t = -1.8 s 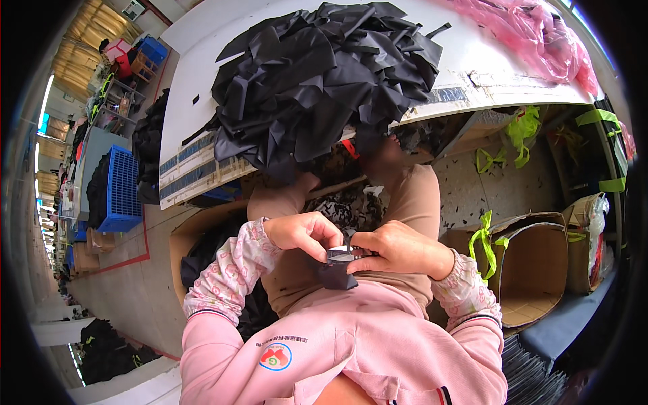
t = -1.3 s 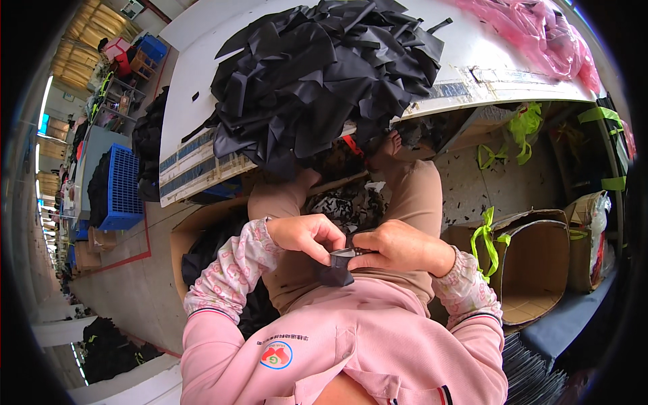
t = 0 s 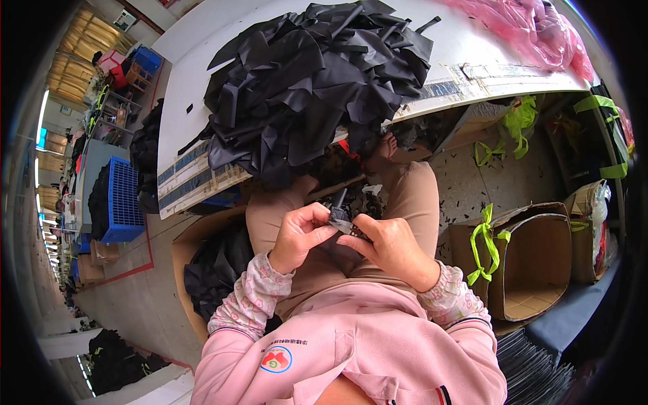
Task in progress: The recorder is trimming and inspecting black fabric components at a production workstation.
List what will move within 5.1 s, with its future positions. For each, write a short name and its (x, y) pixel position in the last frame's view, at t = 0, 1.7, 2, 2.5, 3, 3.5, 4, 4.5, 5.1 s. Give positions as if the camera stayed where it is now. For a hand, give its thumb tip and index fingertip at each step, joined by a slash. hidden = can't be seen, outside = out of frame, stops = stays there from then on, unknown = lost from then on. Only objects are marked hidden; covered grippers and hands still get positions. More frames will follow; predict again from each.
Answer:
small thread snips: (353, 231) hidden hidden hidden hidden (354, 239) (415, 189) (399, 221) (424, 197)
black fabric piece: (341, 233) (325, 240) (258, 266) (224, 295) (224, 295) hidden hidden hidden hidden
black fabric piece: hidden hidden hidden hidden (246, 120) (289, 179) (354, 187) (345, 201) (352, 197)
left hand: (335, 231)/(334, 226) (303, 238)/(305, 232) (232, 299)/(233, 295) (222, 146)/(215, 138) (233, 112)/(225, 120) (295, 248)/(289, 239) (323, 232)/(337, 215) (308, 194)/(303, 182) (307, 196)/(319, 183)
right hand: (345, 244)/(367, 235) (391, 214)/(392, 210) (537, 374)/(524, 354) unknown

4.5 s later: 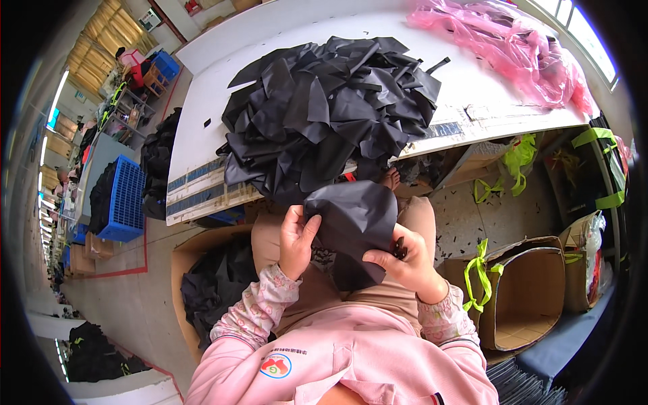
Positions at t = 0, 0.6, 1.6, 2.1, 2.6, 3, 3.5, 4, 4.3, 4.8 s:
small thread snips: (400, 248) (423, 228) (445, 215) (375, 237) (379, 237) (377, 236) (382, 228) (372, 233) (352, 253) (351, 251)
black fabric piece: (352, 228) (359, 225) (366, 244) (352, 258) (352, 261) (358, 260) (355, 266) (344, 236) (346, 228) (344, 225)
left hand: (318, 218)/(315, 207) (317, 220)/(329, 210) (329, 230)/(331, 213) (337, 237)/(341, 223) (338, 232)/(344, 228) (344, 251)/(348, 239) (343, 257)/(349, 248) (333, 241)/(331, 234) (332, 242)/(330, 234) (339, 249)/(337, 242)
right hand: (367, 256)/(369, 236) (388, 235)/(394, 212) (423, 209)/(430, 189) (361, 238)/(363, 223) (356, 242)/(361, 235) (358, 237)/(365, 238) (355, 244)/(356, 232) (359, 248)/(364, 247) (343, 266)/(349, 272) (340, 263)/(349, 263)

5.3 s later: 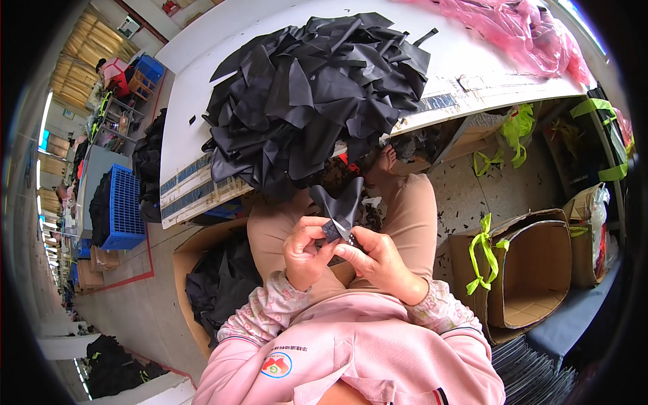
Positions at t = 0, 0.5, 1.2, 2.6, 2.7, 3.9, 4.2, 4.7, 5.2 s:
small thread snips: (351, 240) (358, 241) (360, 248) (359, 270) (359, 269) (359, 246) (358, 246) (364, 241) (377, 221)
black fabric piece: (337, 213) (342, 226) (351, 255) (342, 289) (342, 290) (347, 255) (346, 256) (342, 251) (240, 291)
left hand: (337, 240)/(332, 235) (332, 242)/(333, 237) (335, 256)/(339, 252) (328, 279)/(336, 279) (329, 279)/(336, 279) (338, 245)/(338, 241) (338, 247)/(340, 242) (334, 244)/(330, 239) (237, 324)/(229, 319)
right hand: (337, 250)/(349, 254) (350, 254)/(359, 259) (353, 263)/(374, 255) (357, 288)/(370, 271) (357, 287)/(371, 271) (351, 264)/(369, 250) (350, 263)/(371, 253) (356, 256)/(380, 250) (370, 233)/(384, 225)

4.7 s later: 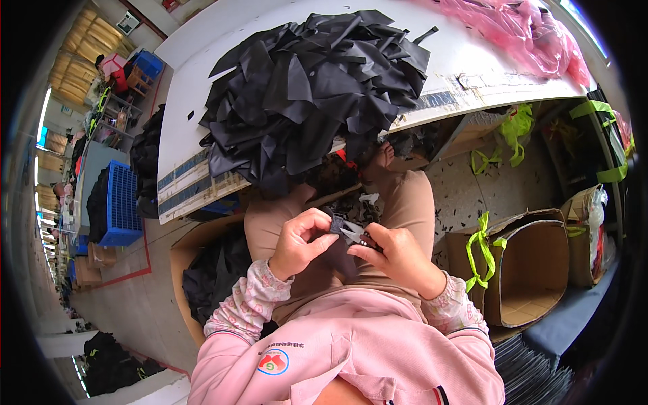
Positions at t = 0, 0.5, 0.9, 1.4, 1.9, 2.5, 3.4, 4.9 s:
small thread snips: (362, 238) (376, 218) (365, 234) (380, 242) (361, 206) (426, 190) (494, 218) (390, 212)
black fabric piece: (340, 248) (237, 288) hidden hidden hidden hidden hidden hidden
black fabric piece: hidden hidden (253, 91) (274, 85) (259, 150) (321, 177) (418, 227) (337, 195)
left hand: (333, 241)/(329, 236) (235, 320)/(226, 315) (267, 175)/(265, 165) (258, 92)/(260, 86) (286, 236)/(288, 232) (264, 162)/(242, 144) (339, 235)/(326, 184) (313, 218)/(319, 200)
right hand: (354, 252)/(378, 247) (369, 230)/(383, 222) (356, 238)/(368, 232) (370, 246)/(378, 242) (344, 214)/(339, 208) (394, 195)/(388, 179) (480, 216)/(472, 212) (365, 208)/(364, 206)

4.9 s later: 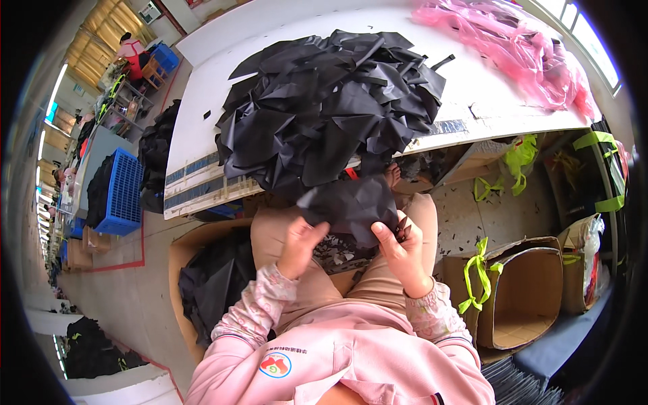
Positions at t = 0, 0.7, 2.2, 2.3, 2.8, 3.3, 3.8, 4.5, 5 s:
small thread snips: (402, 229) (422, 226) (380, 238) (377, 240) (370, 236) (374, 222) (356, 245) stops
black fabric piece: (351, 209) (355, 226) (344, 248) (344, 252) (351, 244) (349, 248) (334, 224) (338, 228) (342, 232)
left hand: (326, 229)/(331, 212) (315, 218)/(315, 205) (337, 233)/(339, 231) (340, 234)/(340, 231) (345, 254)/(348, 243) (344, 252)/(346, 242) (336, 234)/(334, 228) (342, 245)/(341, 241) (346, 250)/(345, 244)
right hand: (379, 223)/(378, 222) (397, 224)/(396, 223) (358, 241)/(364, 236) (356, 243)/(362, 239) (355, 242)/(364, 238) (352, 238)/(352, 228) (350, 259)/(357, 263) (344, 257)/(362, 257) (347, 255)/(362, 259)

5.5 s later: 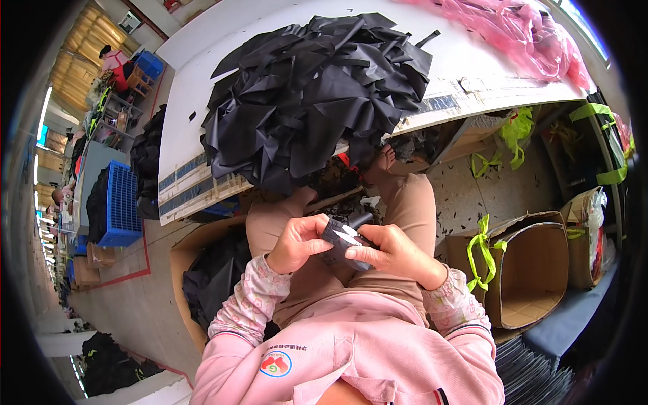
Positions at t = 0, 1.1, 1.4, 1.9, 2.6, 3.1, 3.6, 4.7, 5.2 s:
small thread snips: (357, 239) (360, 254) (360, 258) (356, 263) (367, 239) (357, 240) (353, 240) (364, 221) (380, 227)
black fabric piece: (344, 241) (333, 269) (331, 272) (332, 279) (329, 263) (337, 250) (339, 251) (237, 295) hidden
black fabric piece: hidden hidden hidden hidden hidden hidden hidden (239, 128) (220, 111)
left hand: (331, 245)/(334, 241) (322, 266)/(324, 263) (323, 268)/(325, 266) (325, 276)/(327, 275) (333, 250)/(338, 246) (334, 240)/(339, 233) (337, 242)/(341, 236) (233, 224)/(225, 208) (176, 103)/(176, 95)
right hand: (349, 255)/(365, 252) (358, 273)/(376, 257) (359, 275)/(374, 258) (355, 282)/(364, 263) (358, 262)/(376, 251) (348, 257)/(366, 245) (346, 255)/(366, 246) (358, 231)/(370, 220) (375, 237)/(384, 228)

